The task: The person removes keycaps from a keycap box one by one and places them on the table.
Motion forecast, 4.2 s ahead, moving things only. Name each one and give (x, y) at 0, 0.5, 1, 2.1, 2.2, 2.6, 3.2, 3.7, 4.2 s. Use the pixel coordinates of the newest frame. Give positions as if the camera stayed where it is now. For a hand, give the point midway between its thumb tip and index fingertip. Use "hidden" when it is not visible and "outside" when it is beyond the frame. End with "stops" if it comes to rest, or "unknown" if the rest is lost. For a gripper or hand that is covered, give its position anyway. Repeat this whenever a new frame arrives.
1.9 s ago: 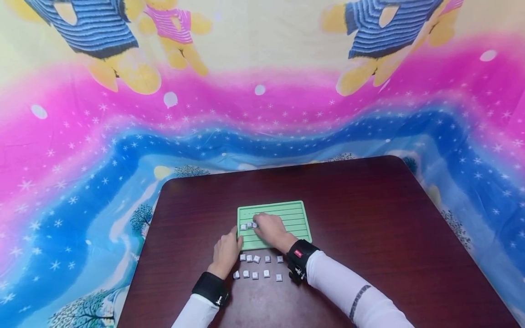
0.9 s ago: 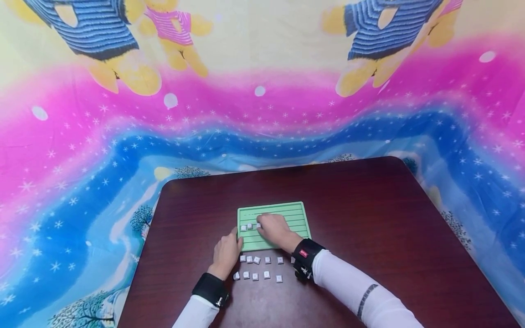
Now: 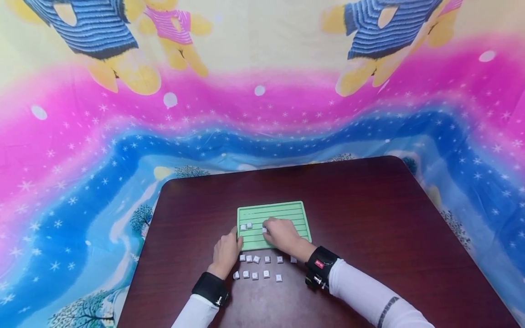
white keycap: (264, 230) (267, 233) (270, 237) (283, 255) (284, 257) (287, 266) (289, 274) stops
right hand: (268, 233) (269, 234) (271, 239) (286, 258) (287, 261) (292, 271) (294, 279) stops

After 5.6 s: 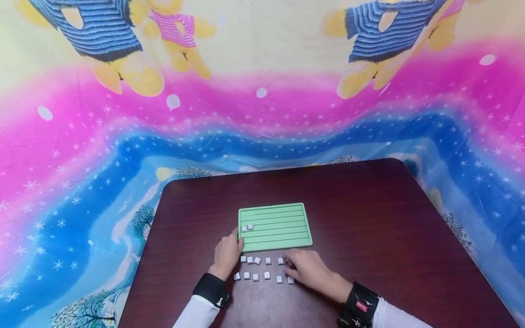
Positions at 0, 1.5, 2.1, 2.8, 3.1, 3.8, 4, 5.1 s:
right hand: (289, 269) (266, 239) (259, 230) (254, 226) (254, 227) (254, 229) (253, 228) (257, 233)

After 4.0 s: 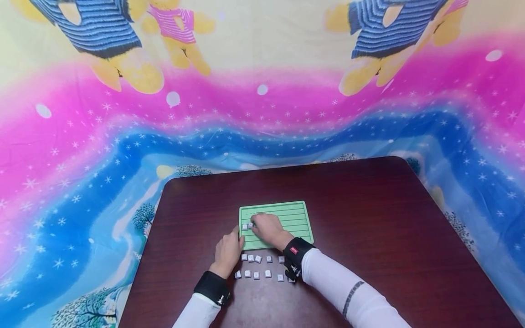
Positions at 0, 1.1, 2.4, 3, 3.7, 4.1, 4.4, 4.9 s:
white keycap: (250, 225) (256, 228) (270, 241) (278, 243) (288, 252) (296, 260) (299, 271) (302, 277)
right hand: (254, 227) (258, 231) (271, 243) (281, 246) (292, 255) (302, 265) (306, 276) (307, 281)

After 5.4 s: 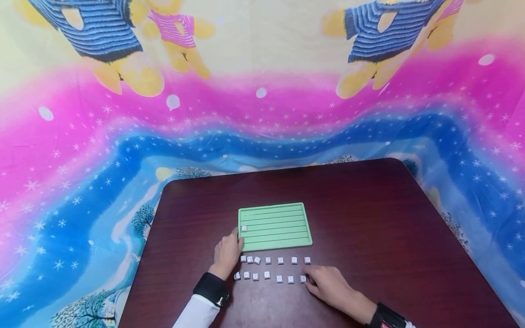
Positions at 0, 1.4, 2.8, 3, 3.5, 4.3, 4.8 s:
right hand: (309, 283) (305, 274) (286, 250) (281, 246) (272, 241) (258, 234) (253, 231)

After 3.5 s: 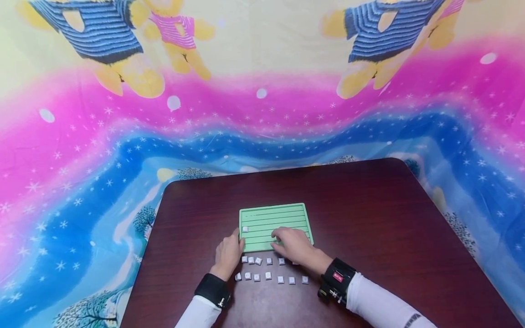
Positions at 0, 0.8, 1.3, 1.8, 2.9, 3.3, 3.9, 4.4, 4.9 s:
white keycap: (245, 229) (245, 229) (245, 229) (245, 229) (244, 228) (245, 228) (249, 228) (256, 230) (261, 233)
right hand: (273, 241) (259, 235) (255, 232) (251, 230) (250, 231) (250, 231) (253, 231) (260, 232) (264, 235)

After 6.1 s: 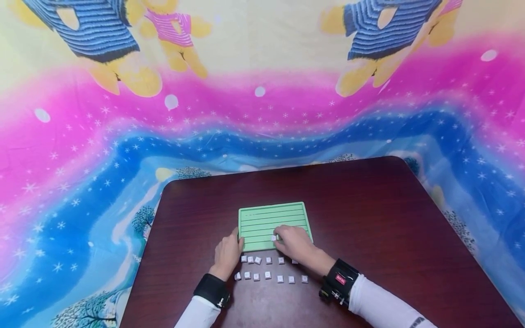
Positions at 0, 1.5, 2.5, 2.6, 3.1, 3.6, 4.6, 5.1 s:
white keycap: (274, 238) (296, 250) (312, 267) (314, 269) (318, 273) stops
right hand: (277, 239) (300, 253) (318, 272) (320, 273) (326, 277) (324, 276) (318, 267) (311, 258)

